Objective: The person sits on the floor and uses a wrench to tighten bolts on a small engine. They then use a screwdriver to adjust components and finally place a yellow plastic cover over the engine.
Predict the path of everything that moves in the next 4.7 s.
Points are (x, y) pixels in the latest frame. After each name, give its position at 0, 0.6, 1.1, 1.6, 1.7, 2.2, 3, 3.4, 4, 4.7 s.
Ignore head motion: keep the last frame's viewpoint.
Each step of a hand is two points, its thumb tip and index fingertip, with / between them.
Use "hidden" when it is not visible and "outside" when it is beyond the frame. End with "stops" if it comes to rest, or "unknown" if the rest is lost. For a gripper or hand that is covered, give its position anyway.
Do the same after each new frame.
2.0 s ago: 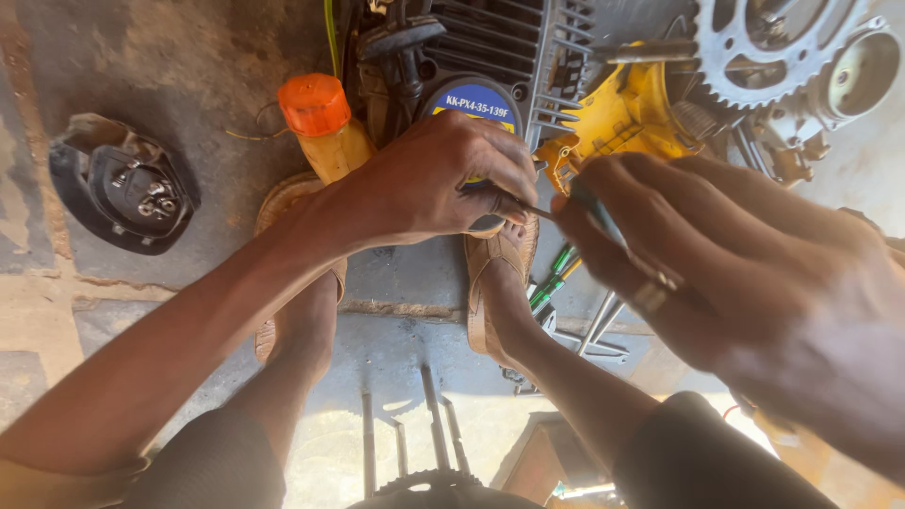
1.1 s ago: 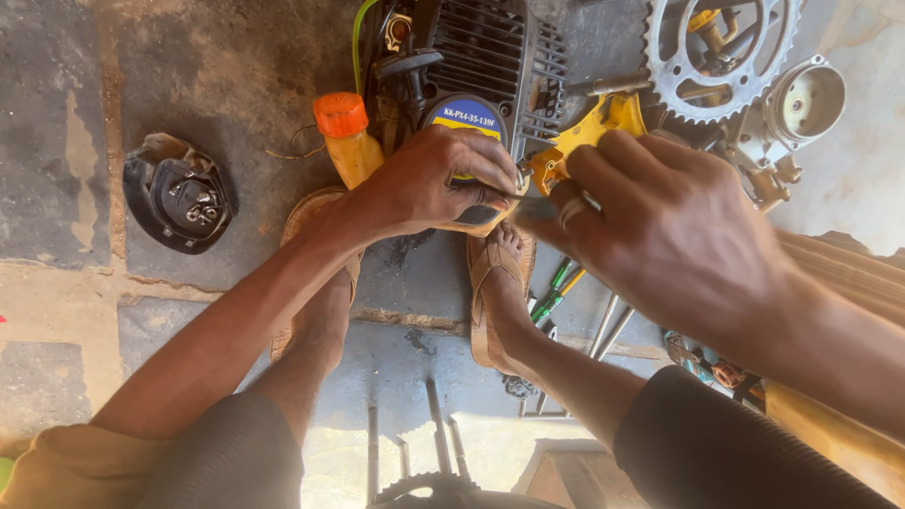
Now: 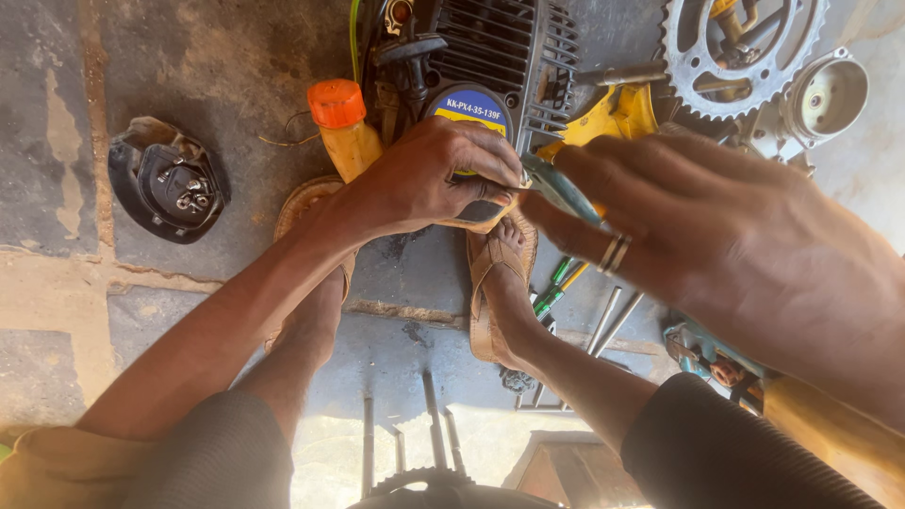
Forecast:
green T-handle wrench: (552, 188) (542, 186) (537, 200) (547, 196) (544, 181) (543, 185) (526, 199) (539, 194) (539, 205) (520, 190)
right hand: (623, 235)/(600, 211) (585, 214)/(596, 195) (550, 202)/(496, 165) (579, 188)/(575, 162) (582, 240)/(527, 174) (614, 224)/(570, 178) (576, 219)/(527, 175) (628, 232)/(595, 192) (610, 231)/(580, 191) (647, 208)/(638, 194)

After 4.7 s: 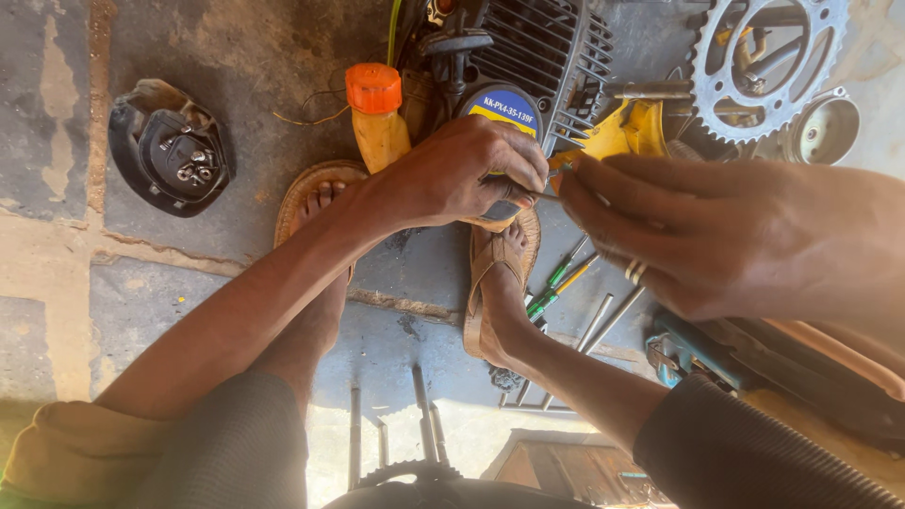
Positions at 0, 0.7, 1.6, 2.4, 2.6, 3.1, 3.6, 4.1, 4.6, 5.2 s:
green T-handle wrench: (552, 198) (531, 202) (541, 206) (500, 153) (521, 166) (495, 197) (470, 156) (507, 193) (493, 166) (516, 176)
left hand: (520, 205)/(539, 191) (484, 233)/(542, 112) (513, 199)/(547, 201) (467, 163)/(495, 144) (461, 167)/(491, 151) (493, 186)/(500, 177) (466, 192)/(486, 176) (465, 184)/(496, 174) (490, 186)/(486, 170) (463, 183)/(503, 168)
right hand: (679, 227)/(673, 214) (627, 216)/(564, 177) (603, 252)/(537, 204) (601, 185)/(501, 141) (571, 203)/(509, 162) (509, 187)/(522, 163) (588, 231)/(509, 155) (533, 174)/(537, 125) (529, 225)/(577, 228) (592, 263)/(513, 171)

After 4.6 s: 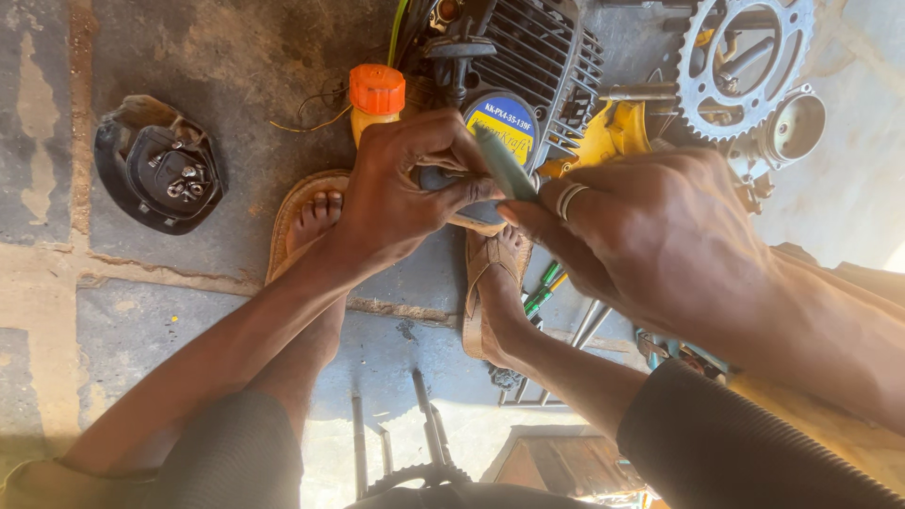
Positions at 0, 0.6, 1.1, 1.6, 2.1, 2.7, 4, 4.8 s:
green T-handle wrench: (506, 171) (530, 180) (534, 205) (525, 209) (547, 176) (523, 209) (539, 114) (516, 87)
small black engine with blue-yellow label and orange-capped tank: (499, 88) (499, 88) (499, 88) (499, 88) (499, 88) (499, 88) (499, 88) (487, 74)
left hand: (502, 190)/(499, 175) (472, 188)/(511, 172) (474, 189)/(515, 183) (470, 186)/(505, 176) (477, 184)/(508, 174) (458, 181)/(445, 153) (393, 176)/(412, 170) (434, 222)/(399, 90)
right hand: (545, 227)/(589, 227) (612, 260)/(535, 176) (554, 261)/(553, 170) (529, 224)/(566, 196) (572, 267)/(548, 195) (566, 223)/(545, 175) (525, 148)/(522, 131) (461, 211)/(494, 73)

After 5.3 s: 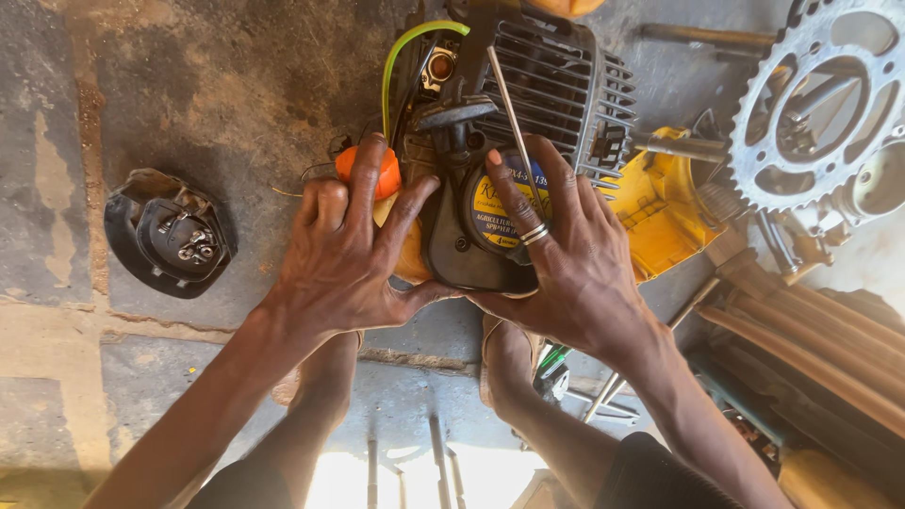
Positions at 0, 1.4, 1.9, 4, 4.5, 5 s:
green T-handle wrench: (526, 164) (518, 161) (520, 160) (465, 169) (475, 163) (513, 216)
left hand: (448, 303)/(422, 176) (461, 247)/(441, 227) (427, 268)/(454, 234) unknown
right hand: (468, 301)/(489, 158) (465, 295)/(485, 169) (463, 295)/(486, 168) (478, 255)/(487, 182) (495, 264)/(498, 183) (530, 280)/(531, 233)

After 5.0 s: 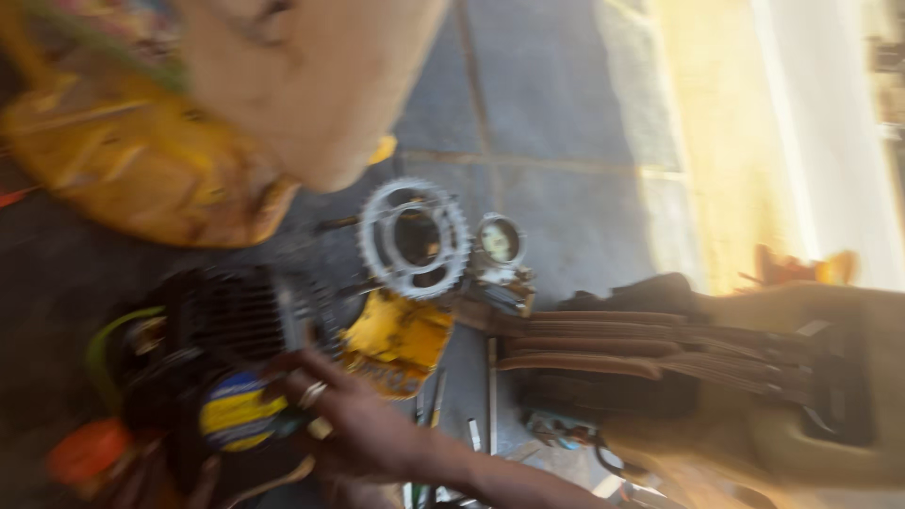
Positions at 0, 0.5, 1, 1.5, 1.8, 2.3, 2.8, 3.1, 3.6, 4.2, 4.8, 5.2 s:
green T-handle wrench: (246, 392) (290, 419) (243, 427) (218, 488) (228, 476) (212, 504) (259, 482) (212, 491) (254, 474) (265, 462) (213, 499) outside
left hand: (214, 473)/(200, 424) (219, 493)/(183, 466) (213, 494)/(197, 450) (208, 496)/(199, 445) (210, 501)/(199, 446) (208, 500)/(200, 447) (209, 503)/(205, 446) (215, 499)/(206, 447) (216, 508)/(205, 447) (226, 502)/(203, 450) (227, 503)/(205, 448) outside/(204, 449)
right hand: (289, 429)/(264, 395) (296, 407)/(283, 374) (246, 419)/(222, 385) (229, 498)/(186, 493) (246, 489)/(201, 455) outside/(209, 440) (274, 508)/(231, 471) outside/(181, 472) outside/(231, 462) (281, 489)/(226, 444) (224, 496)/(205, 461) outside/(221, 492)

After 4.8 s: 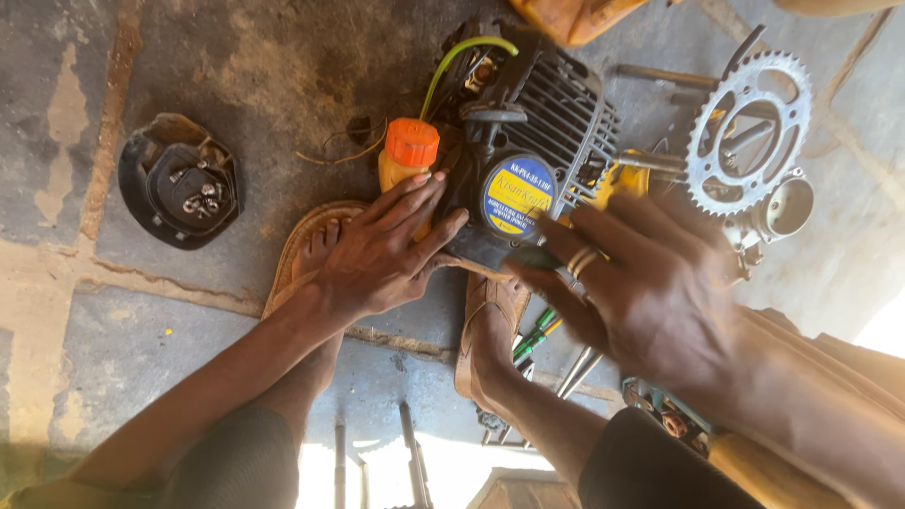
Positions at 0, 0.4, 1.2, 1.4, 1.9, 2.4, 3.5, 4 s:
green T-handle wrench: (530, 257) (538, 289) (551, 240) (534, 277) (525, 282) (540, 284) (539, 283) (553, 287)
right hand: (539, 262)/(544, 223) (555, 308)/(543, 257) (534, 256)/(536, 185) (531, 299)/(513, 231) (541, 284)/(553, 251) (564, 288)/(542, 240) (569, 330)/(565, 268) (549, 344)/(523, 247)

